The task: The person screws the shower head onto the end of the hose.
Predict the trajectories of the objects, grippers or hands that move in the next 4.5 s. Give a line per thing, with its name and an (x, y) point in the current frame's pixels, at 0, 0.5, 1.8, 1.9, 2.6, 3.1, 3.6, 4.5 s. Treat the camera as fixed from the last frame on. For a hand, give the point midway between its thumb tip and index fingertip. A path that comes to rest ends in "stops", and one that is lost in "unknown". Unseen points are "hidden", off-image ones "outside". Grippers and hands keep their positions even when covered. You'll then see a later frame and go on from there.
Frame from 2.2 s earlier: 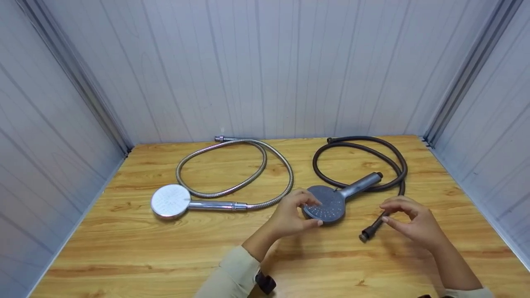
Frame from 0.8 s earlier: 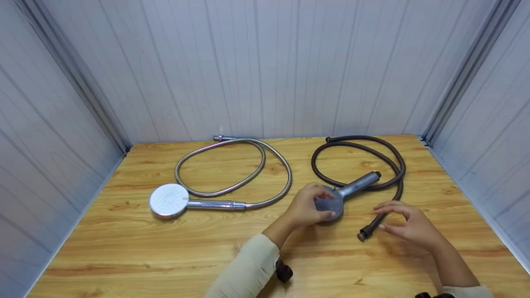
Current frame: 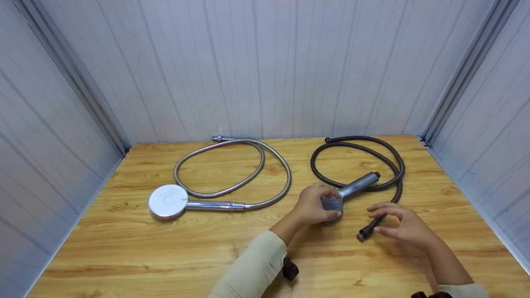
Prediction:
dark grey shower head: (343, 192) (343, 192) (344, 192) (344, 192) (340, 202) (336, 202) stops
right hand: (368, 221) (367, 223) (363, 228) stops

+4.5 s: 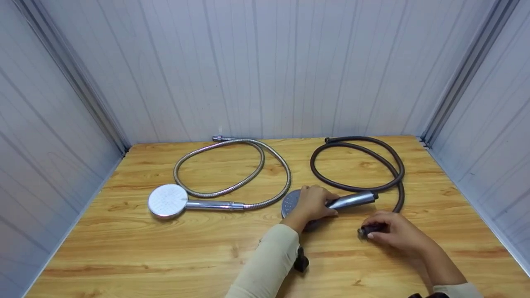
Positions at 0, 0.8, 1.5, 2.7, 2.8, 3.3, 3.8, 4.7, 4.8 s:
dark grey shower head: (334, 204) (330, 200) (327, 198) (324, 198) (324, 198) (321, 201) (322, 206) (320, 211) (320, 212)
left hand: (337, 203) (335, 200) (331, 196) (328, 197) (327, 197) (325, 200) (326, 205) (324, 209) (324, 209)
right hand: (362, 229) (361, 225) (362, 220) (367, 212) (367, 211) (368, 204) (372, 204) stops

